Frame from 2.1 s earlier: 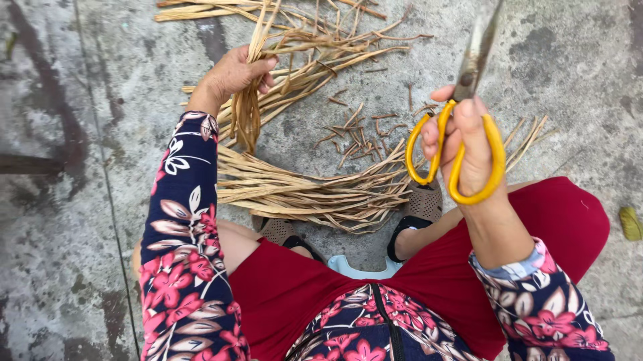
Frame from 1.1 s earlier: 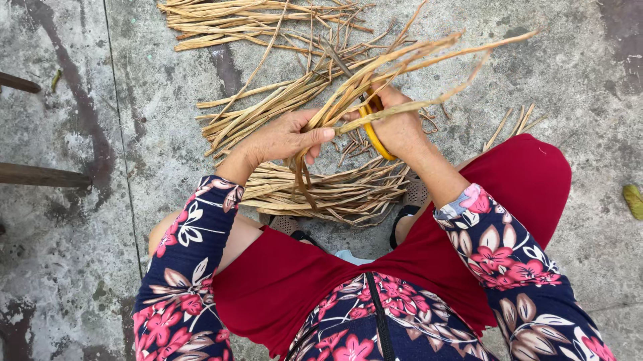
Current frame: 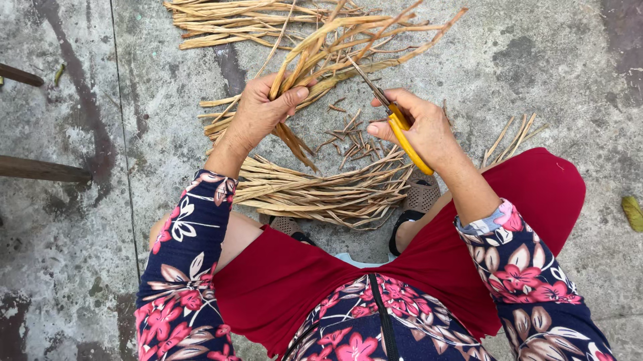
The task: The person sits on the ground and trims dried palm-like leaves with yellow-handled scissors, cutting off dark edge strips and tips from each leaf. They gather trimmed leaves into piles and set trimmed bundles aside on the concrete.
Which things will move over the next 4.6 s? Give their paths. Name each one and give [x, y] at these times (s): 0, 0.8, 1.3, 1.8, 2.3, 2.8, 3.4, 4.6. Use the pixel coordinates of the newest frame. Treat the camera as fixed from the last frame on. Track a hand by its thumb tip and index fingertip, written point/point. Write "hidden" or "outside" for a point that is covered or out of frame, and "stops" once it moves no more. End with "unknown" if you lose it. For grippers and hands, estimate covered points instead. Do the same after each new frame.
yellow-handled scissors: [392, 110] [402, 105] [398, 112] [400, 116] [399, 120] [423, 94] [401, 114] [423, 96]
bunch of dried leaves: [291, 75] [277, 68] [297, 87] [304, 98] [304, 109] [293, 91] [285, 87] [263, 81]
left hand: [306, 93]/[311, 83] [273, 79]/[285, 80] [302, 101]/[306, 97] [306, 111]/[303, 93] [313, 121]/[313, 100] [296, 103]/[296, 90] [288, 101]/[286, 87] [272, 84]/[281, 81]
right hand: [368, 131]/[376, 104] [383, 118]/[385, 102] [379, 124]/[380, 108] [377, 136]/[381, 110] [376, 140]/[381, 110] [408, 95]/[403, 88] [391, 117]/[380, 114] [417, 93]/[407, 94]

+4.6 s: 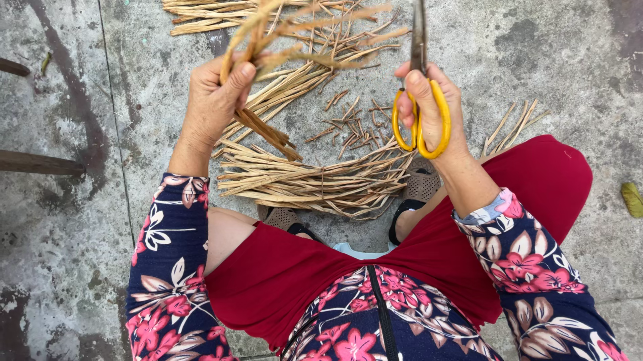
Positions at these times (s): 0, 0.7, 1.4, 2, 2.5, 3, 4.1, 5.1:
yellow-handled scissors: [419, 78] [377, 103] [454, 63] outside outside [417, 3] [398, 121] [437, 82]
bunch of dried leaves: [243, 60] [238, 65] [298, 131] hidden hidden hidden hidden hidden
bunch of dried leaves: [276, 95] [276, 95] [276, 95] [276, 95] [293, 81] [279, 17] [244, 38] [251, 45]
left hand: [252, 64]/[264, 61] [240, 68]/[256, 65] [315, 134]/[313, 118] [291, 47]/[290, 37] [302, 43]/[300, 39] [287, 2]/[286, 6] [260, 29]/[277, 28] [272, 37]/[285, 32]
right hand: [412, 74]/[401, 76] [368, 102]/[357, 103] [477, 69]/[446, 69] outside/[405, 1] outside outside/[402, 7] [385, 133]/[374, 118] [421, 86]/[417, 73]

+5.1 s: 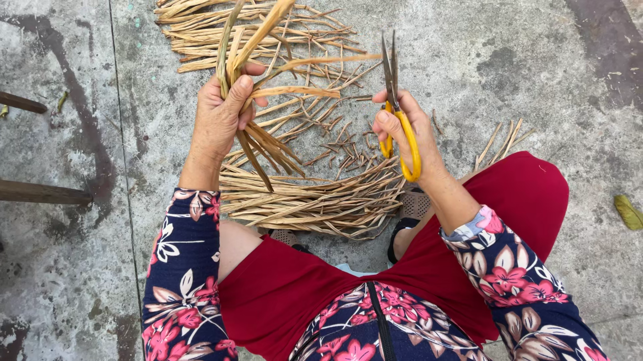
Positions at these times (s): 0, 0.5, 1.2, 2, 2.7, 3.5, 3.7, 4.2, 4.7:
yellow-handled scissors: [395, 108] [388, 117] [389, 122] [389, 126] [387, 127] [397, 118] [408, 108] stops
bunch of dried leaves: [239, 80] [257, 88] [266, 97] [276, 109] [273, 111] [248, 103] [257, 112] [262, 117] [257, 121]
left hand: [245, 76]/[258, 70] [257, 91]/[279, 95] [268, 100]/[290, 114] [274, 113]/[293, 126] [274, 115]/[294, 125] [246, 101]/[269, 113] [251, 110]/[274, 123] [255, 118]/[277, 131] [250, 124]/[271, 138]
right hand: [380, 113]/[378, 102] [366, 127]/[371, 109] [365, 131]/[371, 112] [363, 139]/[377, 113] [360, 143]/[374, 116] [375, 122]/[384, 106] [391, 106]/[392, 98] [395, 103]/[394, 97] [388, 108]/[395, 93]

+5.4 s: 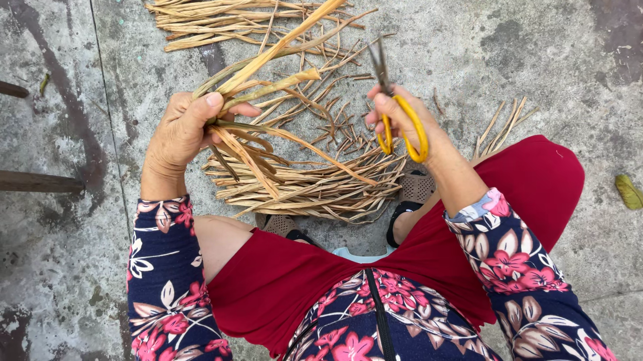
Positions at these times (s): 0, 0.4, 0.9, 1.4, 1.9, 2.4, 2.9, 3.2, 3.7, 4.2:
yellow-handled scissors: [390, 98] [380, 83] [372, 92] [338, 124] [379, 87] [451, 63] [462, 58] [454, 51] [428, 37] [424, 39]
bunch of dried leaves: [226, 100] [225, 106] [164, 89] [169, 95] [199, 96] [156, 107] [302, 177] hidden hidden hidden
left hand: [215, 95]/[248, 110] [212, 106]/[247, 127] [141, 66]/[187, 67] [144, 81]/[201, 99] [187, 75]/[221, 84] [154, 83]/[173, 81] [325, 194]/[320, 156] [322, 150]/[313, 123] [266, 82]/[247, 58] [277, 84]/[256, 66]
right hand: [380, 97]/[373, 98] [372, 82]/[363, 88] [369, 90]/[355, 93] [344, 112]/[323, 128] [382, 79]/[366, 88] [463, 54]/[440, 57] [489, 62]/[455, 60] [480, 53]/[449, 58] [443, 34]/[423, 45] [435, 37]/[416, 50]

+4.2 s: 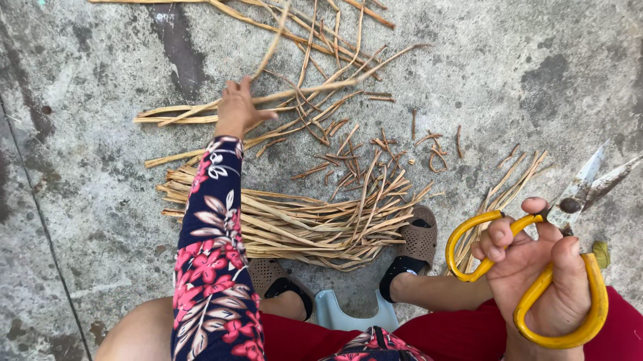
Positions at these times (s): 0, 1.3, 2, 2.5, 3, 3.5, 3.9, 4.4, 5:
yellow-handled scissors: [551, 221] [390, 254] [429, 260] [435, 255] [453, 281] [453, 286] [460, 296] [487, 304] [486, 316]
bunch of dried leaves: [246, 103] [295, 105] [348, 198] [348, 189] [357, 200] [274, 176] [283, 192] [283, 201] [282, 187]
left hand: [280, 119]/[249, 81] [351, 186]/[332, 165] [364, 316]/[356, 277] [396, 284]/[388, 268] [406, 312]/[405, 291] [327, 299]/[329, 288] [335, 341]/[360, 313] [336, 351]/[356, 329] [339, 309]/[334, 302]
right hand: [577, 241]/[527, 219] [372, 265]/[365, 245] [413, 274]/[405, 238] [404, 264]/[422, 227] [418, 294]/[450, 255] [433, 307]/[428, 266] [458, 311]/[433, 276] [502, 315]/[463, 284] [460, 328]/[467, 291]

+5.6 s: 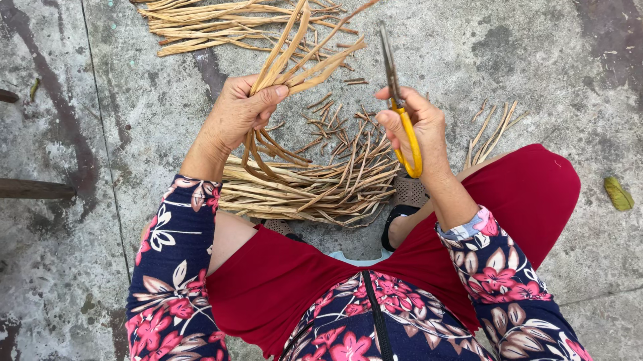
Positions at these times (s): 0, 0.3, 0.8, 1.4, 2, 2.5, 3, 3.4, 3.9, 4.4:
yellow-handled scissors: [399, 108] [381, 121] [385, 115] [411, 98] [402, 103] [411, 139] [469, 137] [488, 139] [479, 147] [474, 138]
bunch of dried leaves: [266, 90] [268, 94] [274, 96] [281, 108] [270, 110] [230, 166] [184, 175] [328, 197] hidden hidden
left hand: [284, 91]/[287, 97] [285, 97]/[289, 99] [294, 103]/[300, 99] [293, 122]/[301, 111] [286, 119]/[293, 112] [274, 139]/[271, 138] [172, 139]/[159, 150] [358, 207]/[351, 181] [351, 221]/[337, 169] [341, 208]/[353, 180]
right hand: [376, 113]/[380, 97] [360, 136]/[363, 111] [363, 125]/[366, 111] [394, 100]/[394, 91] [386, 106]/[382, 92] [390, 106]/[396, 130] [496, 86]/[474, 110] [520, 94]/[494, 111] [516, 112]/[491, 120] [505, 110]/[480, 112]

